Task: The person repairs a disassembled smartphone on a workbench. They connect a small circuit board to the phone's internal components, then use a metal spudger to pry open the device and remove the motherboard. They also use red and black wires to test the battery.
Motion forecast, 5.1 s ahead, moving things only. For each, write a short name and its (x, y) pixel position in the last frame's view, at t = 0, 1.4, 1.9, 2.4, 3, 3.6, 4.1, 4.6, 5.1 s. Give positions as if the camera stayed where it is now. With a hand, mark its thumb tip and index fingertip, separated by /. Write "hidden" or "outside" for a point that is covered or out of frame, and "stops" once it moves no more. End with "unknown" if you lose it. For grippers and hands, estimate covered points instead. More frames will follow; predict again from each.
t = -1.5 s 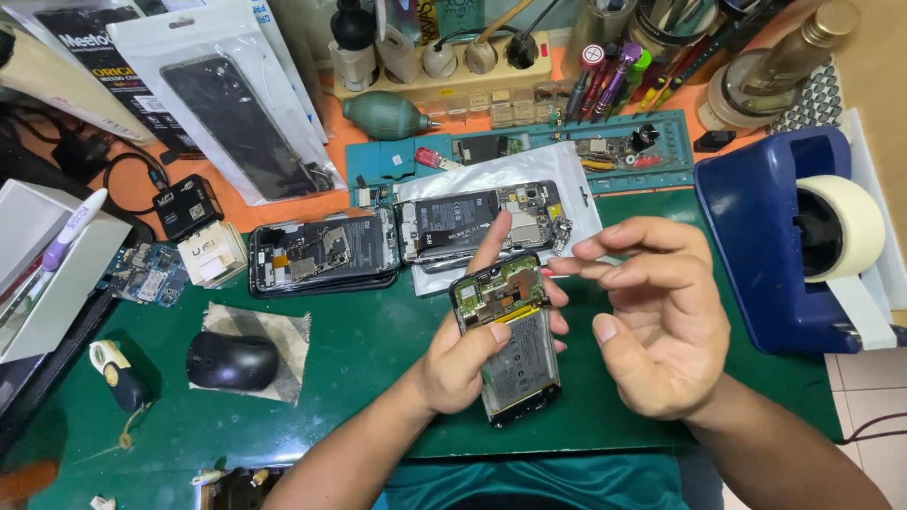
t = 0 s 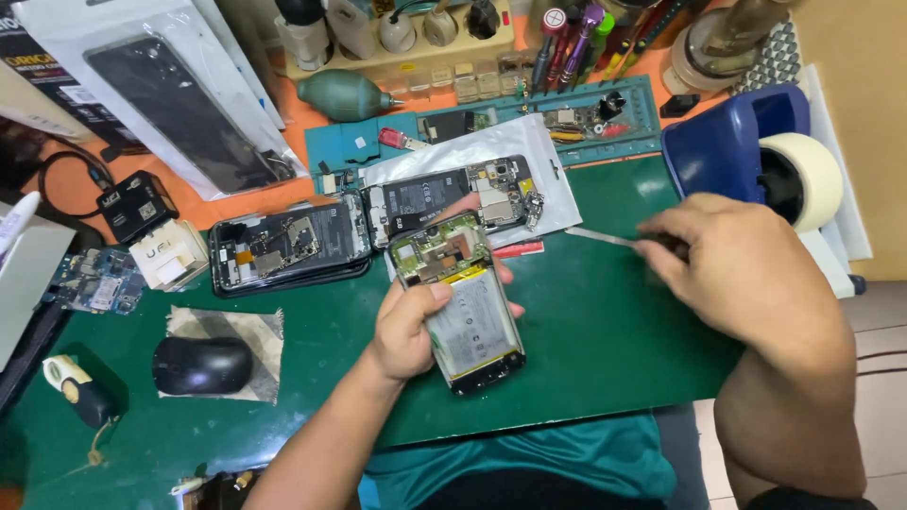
opened smartphone with silver battery: (459, 306) (446, 310) (448, 306) (445, 313) (450, 325) (408, 315) (444, 353) (476, 377) (511, 350)
green phone motherboard: (439, 252) (430, 259) (434, 258) (433, 261) (454, 277) (465, 315) (476, 321) (554, 222) (600, 142)
metal spudger: (624, 241) (610, 208) (576, 267) (577, 198) (636, 192) (566, 382) (557, 405) (627, 302) (663, 232)
left hand: (445, 291)/(469, 217) (445, 291)/(457, 206) (449, 287)/(457, 207) (372, 266)/(471, 207) (418, 295)/(505, 233) (366, 351)/(458, 220) (453, 272)/(508, 275) (496, 439)/(522, 290) (511, 391)/(542, 279)
right hand: (634, 246)/(636, 231) (577, 216)/(561, 212) (540, 254)/(519, 243) (568, 202)/(543, 202) (619, 190)/(578, 207) (516, 319)/(510, 310) (536, 314)/(527, 325) (583, 239)/(605, 234) (636, 156)/(651, 166)

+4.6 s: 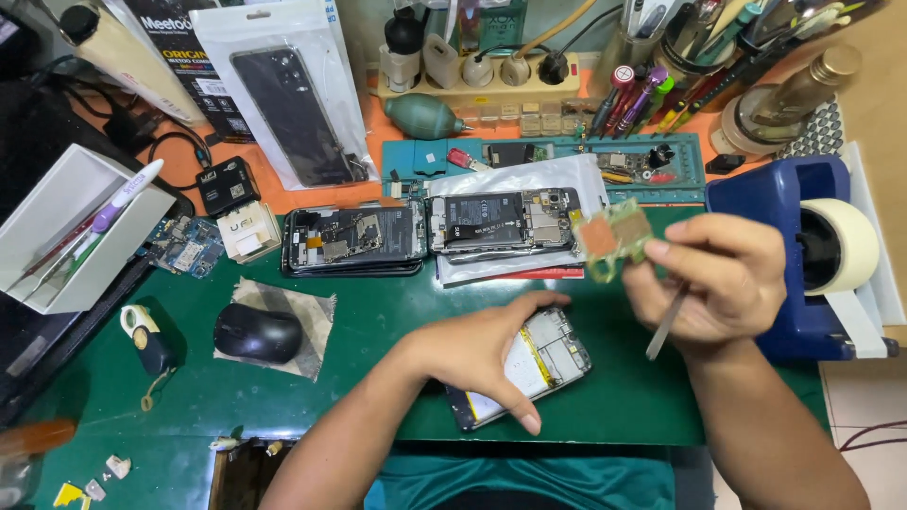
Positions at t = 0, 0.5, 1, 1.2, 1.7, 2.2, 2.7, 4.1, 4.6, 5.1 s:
opened smartphone with silver battery: (522, 366) (553, 349) (554, 342) (530, 264) (528, 238) (514, 230) (505, 231) (468, 188) (439, 233) (426, 227)
green phone motherboard: (612, 235) (647, 167) (658, 170) (654, 168) (641, 174) (570, 270) (533, 336) stops
metal spudger: (670, 315) (709, 257) (729, 260) (721, 258) (707, 259) (646, 300) hidden (648, 238) (646, 239) (635, 250)
left hand: (534, 423)/(566, 300) (545, 390)/(587, 291) (543, 386)/(555, 332) (526, 309)/(533, 255) (524, 278)/(529, 228) (508, 287)/(504, 222) (527, 342)/(516, 302) (468, 244)/(462, 150) (442, 281)/(438, 189) (519, 360)/(501, 328)
right hand: (635, 255)/(656, 251) (691, 188)/(705, 198) (718, 184)/(720, 192) (711, 186)/(714, 194) (695, 191)/(697, 196) (604, 275)/(618, 276) (569, 346)/(565, 326) (660, 273)/(666, 256) (661, 272)/(668, 256) (649, 278)/(660, 261)

